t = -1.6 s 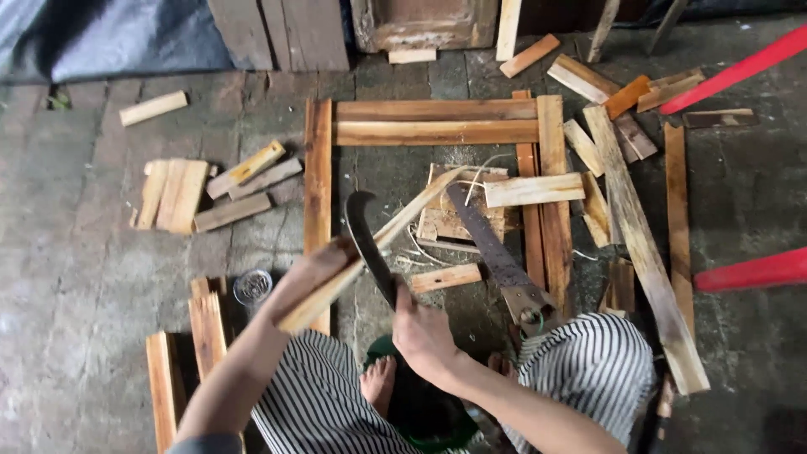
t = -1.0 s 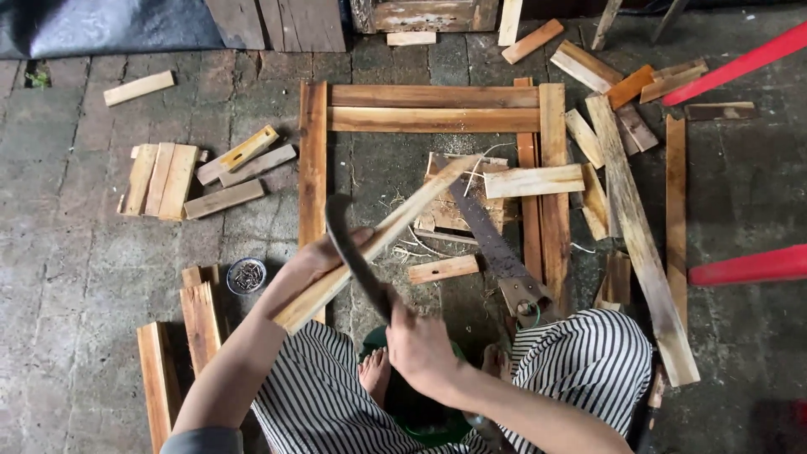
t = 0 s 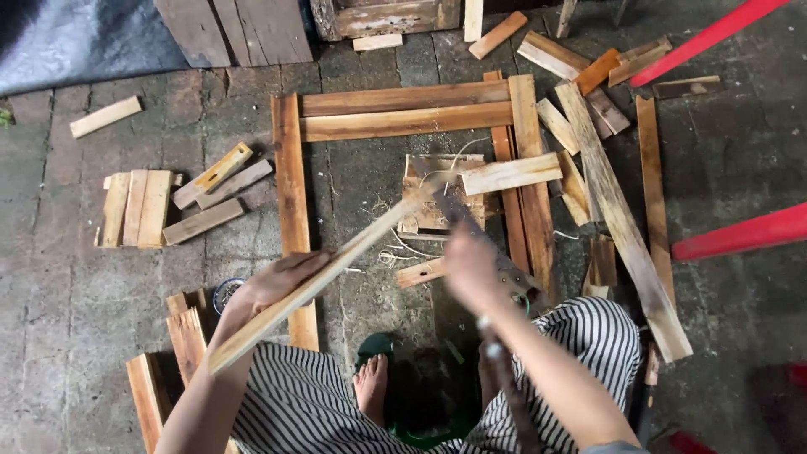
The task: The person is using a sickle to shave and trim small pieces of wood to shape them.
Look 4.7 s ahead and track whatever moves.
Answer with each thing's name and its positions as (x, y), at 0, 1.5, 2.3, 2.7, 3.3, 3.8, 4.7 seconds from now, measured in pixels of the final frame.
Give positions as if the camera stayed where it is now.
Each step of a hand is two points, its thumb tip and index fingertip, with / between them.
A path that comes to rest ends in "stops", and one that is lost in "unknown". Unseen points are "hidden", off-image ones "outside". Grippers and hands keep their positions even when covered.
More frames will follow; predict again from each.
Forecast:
long-handled sickle: (477, 290) (480, 277) (432, 307) (430, 311) (432, 298) (418, 286) (421, 278)
pale wooden slat with a brown patch: (330, 272) (320, 244) (357, 225) (361, 234) (349, 208) (353, 201) (356, 191)
left hand: (333, 260)/(334, 258) (326, 241)/(322, 246) (335, 210)/(352, 216) (339, 234)/(344, 217) (331, 211)/(322, 196) (334, 208)/(324, 197) (338, 194)/(332, 209)
right hand: (452, 255)/(455, 235) (453, 229)/(440, 229) (396, 271)/(379, 260) (396, 267)/(393, 283) (406, 261)/(395, 252) (392, 245)/(377, 248) (395, 238)/(382, 237)

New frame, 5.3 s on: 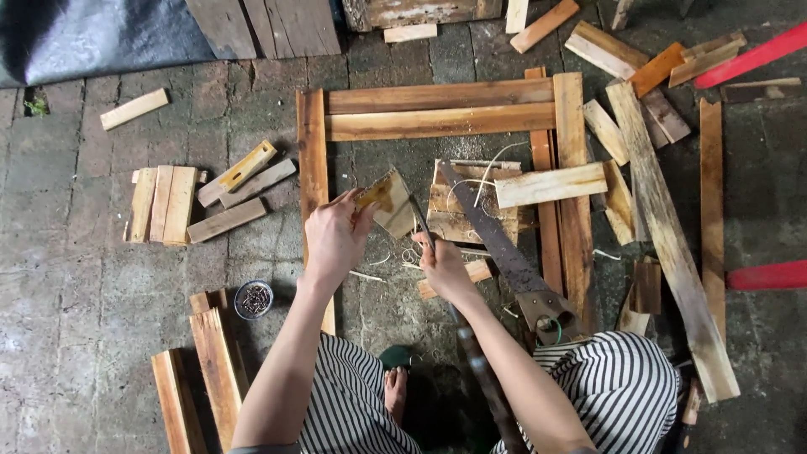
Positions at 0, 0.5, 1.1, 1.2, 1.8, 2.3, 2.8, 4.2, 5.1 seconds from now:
long-handled sickle: (449, 300) (448, 296) (447, 303) (448, 296) (447, 296) (443, 293) (445, 293) (514, 325) (503, 325)
pale wooden slat with a brown patch: (391, 204) (389, 201) (387, 205) (385, 200) (384, 200) (384, 195) (388, 197) (352, 212) (382, 212)
left hand: (372, 208)/(362, 207) (377, 203)/(364, 220) (370, 208)/(358, 210) (368, 205)/(355, 199) (371, 196)/(362, 212) (365, 199)/(352, 192) (375, 196)/(359, 216) (283, 176)/(280, 167) (361, 204)/(342, 181)
right hand: (432, 255)/(416, 252) (423, 255)/(411, 251) (425, 257)/(415, 267) (424, 254)/(416, 268) (422, 252)/(409, 247) (421, 243)/(406, 236) (423, 249)/(411, 246) (479, 273)/(479, 248) (467, 299)/(471, 268)

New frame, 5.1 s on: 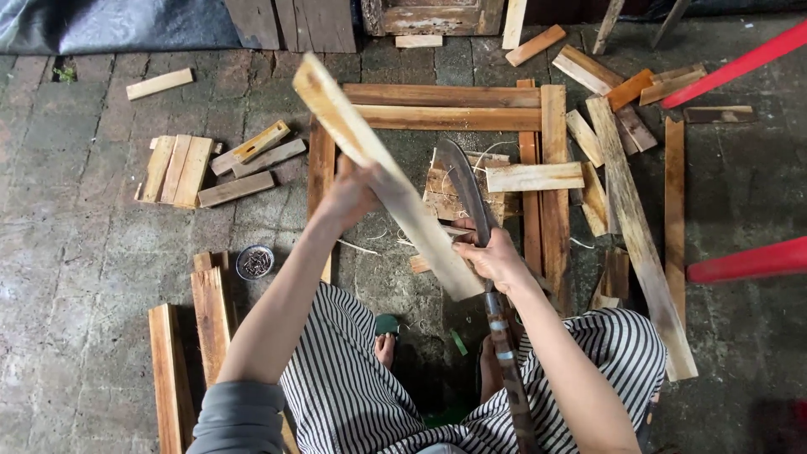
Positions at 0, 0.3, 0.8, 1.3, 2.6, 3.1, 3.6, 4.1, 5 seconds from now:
long-handled sickle: (488, 280) (485, 282) (483, 287) (481, 288) (481, 284) (479, 276) (455, 261) (446, 261) (449, 261)
pale wooden slat with a brown patch: (386, 177) (405, 200) (370, 203) (370, 162) (376, 172) (377, 174) (383, 180) stops
left hand: (369, 165)/(352, 148) (394, 189)/(379, 163) (374, 194)/(373, 197) (334, 140)/(350, 141) (355, 158)/(357, 149) (364, 154)/(368, 144) (378, 165)/(382, 157) (377, 170)/(381, 158) (377, 174)/(383, 162)
right hand: (457, 254)/(462, 230) (451, 246)/(456, 227) (459, 236)/(448, 226) (460, 238)/(446, 232) (476, 210)/(451, 226) (463, 197)/(438, 203) (432, 183)/(412, 158) (416, 183)/(405, 155) (417, 181)/(405, 155)

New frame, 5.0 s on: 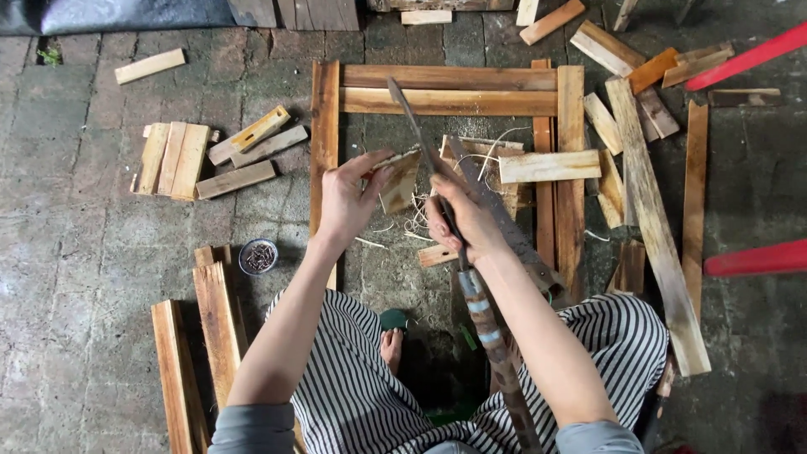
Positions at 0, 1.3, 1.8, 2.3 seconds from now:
long-handled sickle: (465, 265) (467, 267) (458, 262) (463, 292)
pale wooden slat with a brown patch: (397, 180) (400, 171) (394, 182) (366, 181)
left hand: (388, 169)/(394, 156) (387, 168)/(395, 155) (384, 173)/(387, 159) (342, 167)/(343, 152)
right hand: (433, 179)/(418, 149) (440, 185)/(425, 149) (430, 185)/(421, 161) (440, 232)/(440, 229)

